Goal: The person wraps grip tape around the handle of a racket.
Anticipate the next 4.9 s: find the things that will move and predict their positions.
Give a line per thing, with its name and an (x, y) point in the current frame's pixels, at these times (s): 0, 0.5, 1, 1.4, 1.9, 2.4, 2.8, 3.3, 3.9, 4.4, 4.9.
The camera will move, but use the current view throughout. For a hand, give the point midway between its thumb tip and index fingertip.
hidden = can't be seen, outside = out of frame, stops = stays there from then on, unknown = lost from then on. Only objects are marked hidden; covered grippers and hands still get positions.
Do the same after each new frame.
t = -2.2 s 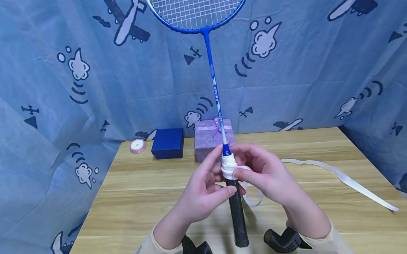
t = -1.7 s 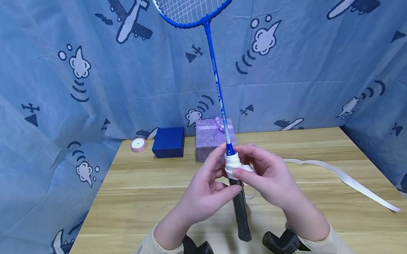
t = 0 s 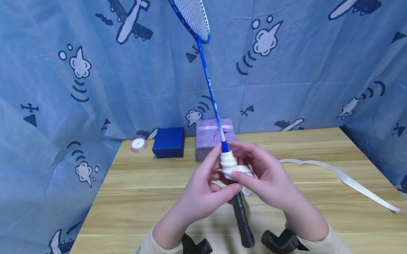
blue badminton racket: (216, 110) (217, 110) (219, 111) (218, 111) (217, 108) (219, 110) (219, 109) (221, 107) (224, 105) (226, 102) (214, 106)

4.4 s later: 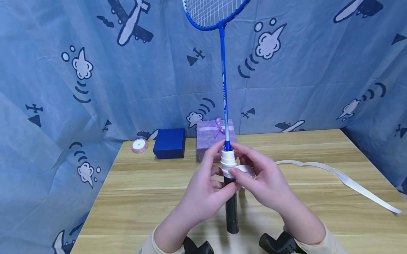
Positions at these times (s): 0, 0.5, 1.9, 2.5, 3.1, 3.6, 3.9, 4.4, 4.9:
blue badminton racket: (226, 104) (214, 108) (214, 110) (217, 112) (213, 108) (210, 109) (213, 110) (215, 108) (214, 101)
white grip tape: (242, 169) (240, 167) (237, 176) (237, 177) (236, 175) (237, 177) (238, 178) (238, 175) (238, 173)
left hand: (240, 162) (235, 160) (236, 170) (236, 171) (236, 171) (236, 170) (236, 172) (235, 169) (237, 173)

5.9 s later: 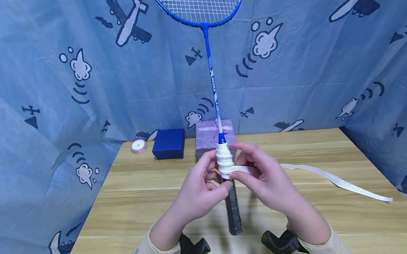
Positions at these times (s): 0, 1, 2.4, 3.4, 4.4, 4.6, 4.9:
blue badminton racket: (216, 99) (215, 100) (218, 97) (206, 104) (202, 104) (202, 104) (206, 104)
white grip tape: (241, 169) (240, 167) (238, 167) (234, 174) (225, 173) stops
left hand: (236, 169) (238, 166) (230, 155) (230, 154) stops
right hand: (237, 161) (237, 158) (236, 155) (226, 163) (228, 162) stops

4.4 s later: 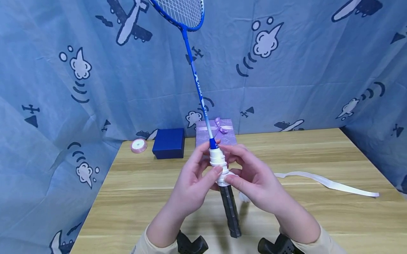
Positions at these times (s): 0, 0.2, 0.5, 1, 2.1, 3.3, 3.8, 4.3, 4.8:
blue badminton racket: (203, 104) (203, 104) (207, 105) (215, 97) (217, 96) (209, 96) stops
white grip tape: (226, 174) (227, 173) (226, 174) (232, 170) stops
right hand: (229, 163) (229, 160) (230, 161) (233, 158) (234, 155) (232, 156) (235, 154) (235, 156) (235, 157)

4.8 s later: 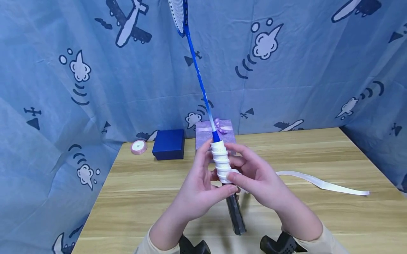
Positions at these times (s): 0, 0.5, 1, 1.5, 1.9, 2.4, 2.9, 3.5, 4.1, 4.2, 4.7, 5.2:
blue badminton racket: (205, 99) (208, 95) (213, 94) (215, 94) (217, 93) (217, 87) (220, 92) (224, 85) (216, 91) (216, 91) (217, 91) (221, 89)
left hand: (231, 162) (237, 164) (239, 168) (239, 168) (239, 165) stops
right hand: (233, 160) (234, 157) (236, 157) (237, 157) (239, 155) (237, 154) stops

